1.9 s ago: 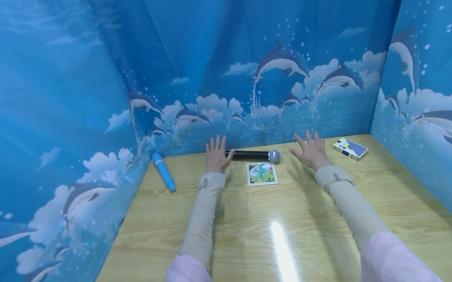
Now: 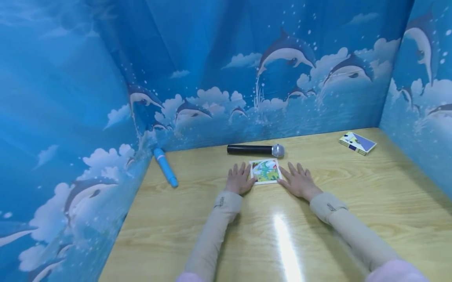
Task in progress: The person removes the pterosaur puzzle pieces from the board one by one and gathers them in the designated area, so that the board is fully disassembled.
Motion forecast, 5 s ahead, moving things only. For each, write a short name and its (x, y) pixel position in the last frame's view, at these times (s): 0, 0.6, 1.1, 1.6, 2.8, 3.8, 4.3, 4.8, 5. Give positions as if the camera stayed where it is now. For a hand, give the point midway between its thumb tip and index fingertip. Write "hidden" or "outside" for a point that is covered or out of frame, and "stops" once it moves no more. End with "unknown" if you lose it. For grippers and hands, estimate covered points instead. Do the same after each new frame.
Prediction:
white square puzzle board: (265, 172) (269, 183) (273, 196) (275, 202) (272, 193) stops
dark green and white corner puzzle piece: (256, 165) (256, 165) (256, 165) (256, 165) (261, 179) (259, 182) (269, 175) (295, 177) (294, 177)
right hand: (279, 173) (283, 185) (288, 201) (291, 207) (260, 184) (257, 182) (269, 174) (293, 173) (294, 174)

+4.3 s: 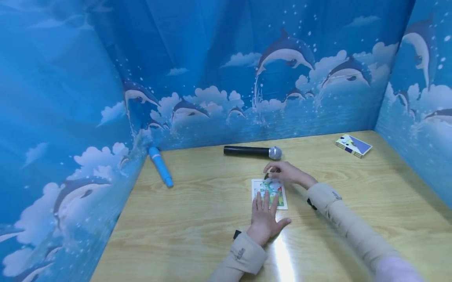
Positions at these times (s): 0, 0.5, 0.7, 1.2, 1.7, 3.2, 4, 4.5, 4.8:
dark green and white corner puzzle piece: (268, 177) (294, 179) (292, 179) (291, 177) hidden (292, 176) stops
right hand: (266, 175) (290, 175) (291, 175) (288, 173) (266, 183) stops

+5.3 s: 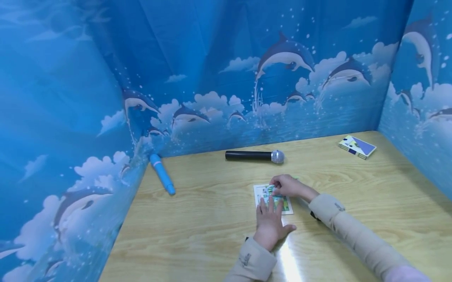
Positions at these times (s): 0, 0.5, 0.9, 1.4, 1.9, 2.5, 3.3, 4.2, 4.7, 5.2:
white and teal edge puzzle piece: (271, 189) (272, 189) (272, 188) (273, 184) (303, 179) (315, 175) stops
right hand: (270, 190) (270, 191) (271, 191) (274, 186) (304, 178) (315, 175) (302, 176) (277, 193) (277, 191) (290, 182)

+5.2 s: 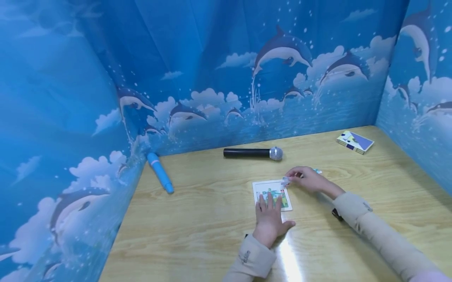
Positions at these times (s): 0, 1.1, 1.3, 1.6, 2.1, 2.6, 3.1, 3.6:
pale blue puzzle piece with red spot: (286, 181) (332, 169) stops
right hand: (288, 178) (333, 165) (332, 165) (315, 166) (268, 186) (266, 192) (266, 194) (263, 195)

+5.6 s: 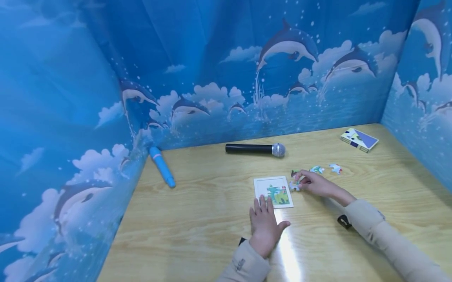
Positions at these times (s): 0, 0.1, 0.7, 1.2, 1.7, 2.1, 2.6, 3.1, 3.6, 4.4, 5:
teal green center puzzle piece: (273, 191) (273, 191) (273, 191) (273, 191) (273, 191) (273, 193) (273, 193) (279, 189) (318, 185) (321, 182) (321, 183)
right hand: (296, 185) (298, 186) (302, 187) (292, 186) (274, 191) (273, 194) (274, 193) (281, 185) (316, 180) (320, 179) (284, 189)

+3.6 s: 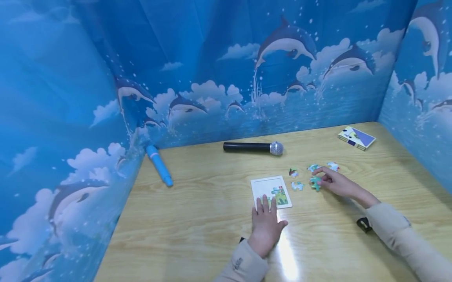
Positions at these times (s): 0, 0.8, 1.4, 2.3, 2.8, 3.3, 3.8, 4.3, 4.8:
green puzzle piece with red edge: (279, 190) (279, 190) (279, 190) (279, 191) (279, 190) (278, 190) (280, 188) (325, 181) (339, 178)
right hand: (314, 178) (317, 178) (282, 188) (280, 191) (281, 188) (280, 186) (282, 185) (326, 178) (345, 175)

